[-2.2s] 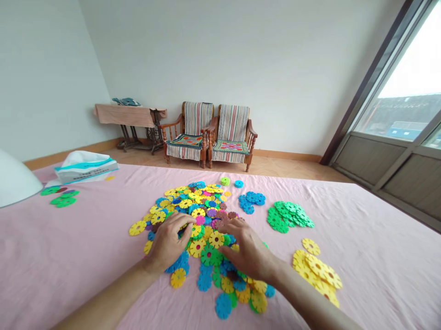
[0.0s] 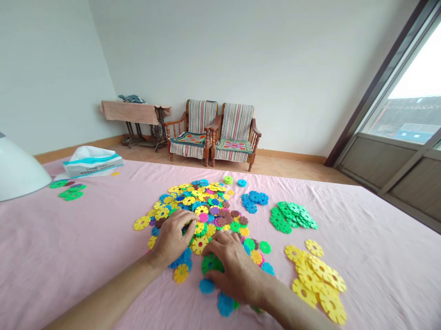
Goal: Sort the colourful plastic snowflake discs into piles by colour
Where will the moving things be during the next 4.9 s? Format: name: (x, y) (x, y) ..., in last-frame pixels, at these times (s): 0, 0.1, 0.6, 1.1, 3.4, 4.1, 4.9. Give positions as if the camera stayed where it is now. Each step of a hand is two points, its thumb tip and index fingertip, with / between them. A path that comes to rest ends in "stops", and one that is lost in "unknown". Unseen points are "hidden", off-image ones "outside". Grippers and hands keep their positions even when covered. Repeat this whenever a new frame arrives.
large green snowflake disc: (209, 265) (213, 266) (285, 208) hidden hidden hidden hidden
large yellow snowflake disc: hidden hidden hidden hidden (207, 214) (206, 213) (257, 240)
left hand: (195, 221)/(200, 222) (195, 220)/(200, 222) (195, 220)/(199, 222) (195, 220)/(199, 221) (196, 223)/(201, 218) (208, 222)/(210, 212) (261, 250)/(260, 236)
right hand: (211, 274)/(204, 261) (211, 271)/(206, 268) (289, 202)/(287, 201) (283, 224)/(274, 226) unknown

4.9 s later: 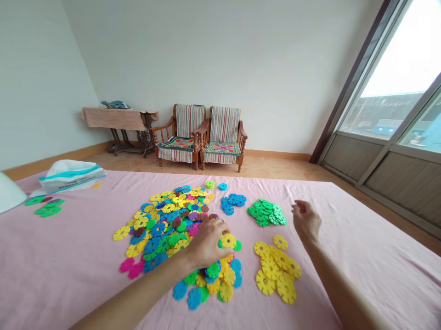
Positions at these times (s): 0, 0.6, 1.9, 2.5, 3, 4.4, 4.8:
large yellow snowflake disc: (180, 249) (180, 249) (220, 259) hidden hidden hidden hidden
large yellow snowflake disc: (228, 241) (260, 256) hidden hidden hidden hidden hidden
left hand: (231, 249)/(231, 237) (245, 296)/(246, 261) (220, 271)/(227, 256) (191, 243)/(200, 240) (173, 257)/(187, 249) (174, 238)/(180, 234) (174, 254)/(179, 244)
right hand: (295, 206)/(293, 203) (298, 215)/(297, 212) (259, 221)/(255, 219) (275, 215)/(274, 213) (278, 213)/(277, 212) (286, 214)/(285, 212) (287, 215)/(285, 213)

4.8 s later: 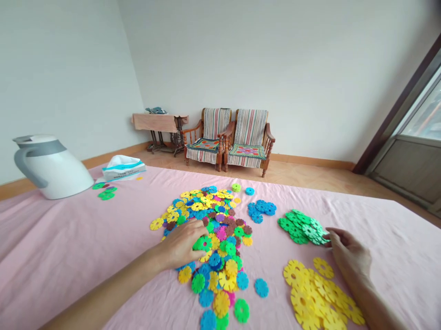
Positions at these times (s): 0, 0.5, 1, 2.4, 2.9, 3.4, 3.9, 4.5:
large green snowflake disc: (204, 244) (212, 240) (271, 232) hidden hidden hidden hidden hidden
large yellow snowflake disc: hidden hidden hidden hidden (228, 265) (208, 258) (232, 241) hidden
left hand: (202, 252)/(207, 243) (204, 246)/(212, 243) (263, 228)/(265, 229) (193, 251)/(202, 229) (192, 227)/(198, 221) (184, 221)/(189, 221) (184, 221)/(188, 222) (182, 219)/(185, 220)
right hand: (331, 232)/(327, 230) (329, 232)/(325, 229) (331, 231)/(325, 228) (206, 280)/(206, 236) (219, 266)/(213, 257) (204, 265)/(204, 252) (235, 239)/(234, 243) (256, 253)/(252, 261)

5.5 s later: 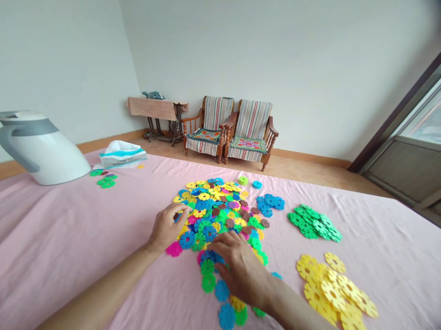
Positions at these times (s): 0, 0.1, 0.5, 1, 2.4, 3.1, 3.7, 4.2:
large blue snowflake disc: (209, 257) (212, 256) (222, 253) (266, 212) hidden hidden hidden hidden
right hand: (220, 264)/(207, 254) (212, 269)/(201, 261) (217, 265)/(215, 260) (266, 210)/(265, 209) (219, 223)/(219, 231) (240, 222)/(236, 223) (235, 225)/(233, 226) (269, 211)/(266, 213)

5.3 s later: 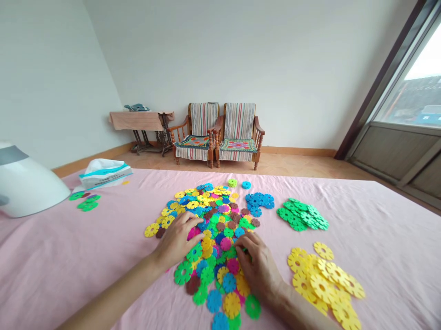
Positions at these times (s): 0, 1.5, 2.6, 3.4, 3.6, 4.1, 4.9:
large yellow snowflake disc: hidden hidden hidden (234, 207) (233, 207) (261, 201) (259, 208)
left hand: (203, 233)/(205, 222) (216, 240)/(221, 238) (222, 255)/(230, 247) (216, 243)/(217, 248) stops
right hand: (239, 247)/(235, 254) (248, 225)/(250, 229) (250, 247)/(236, 245) (234, 233)/(230, 221) (234, 233)/(232, 226) (267, 203)/(263, 204) (260, 211)/(257, 203)

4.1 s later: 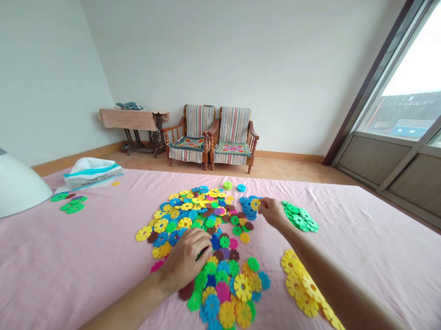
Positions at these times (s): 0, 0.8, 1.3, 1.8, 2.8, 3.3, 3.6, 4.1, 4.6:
large yellow snowflake disc: (256, 204) (254, 212) (256, 212) (274, 226) hidden hidden hidden hidden hidden
large yellow snowflake disc: (243, 287) (243, 287) (243, 287) (243, 287) (243, 290) (293, 256) hidden hidden hidden
right hand: (261, 206)/(258, 207) (254, 214)/(252, 206) (255, 215)/(256, 209) (272, 221)/(270, 224) (250, 284)/(247, 279) (288, 244)/(286, 250) (251, 237)/(247, 227) (251, 220)/(239, 215) (242, 224)/(228, 218)

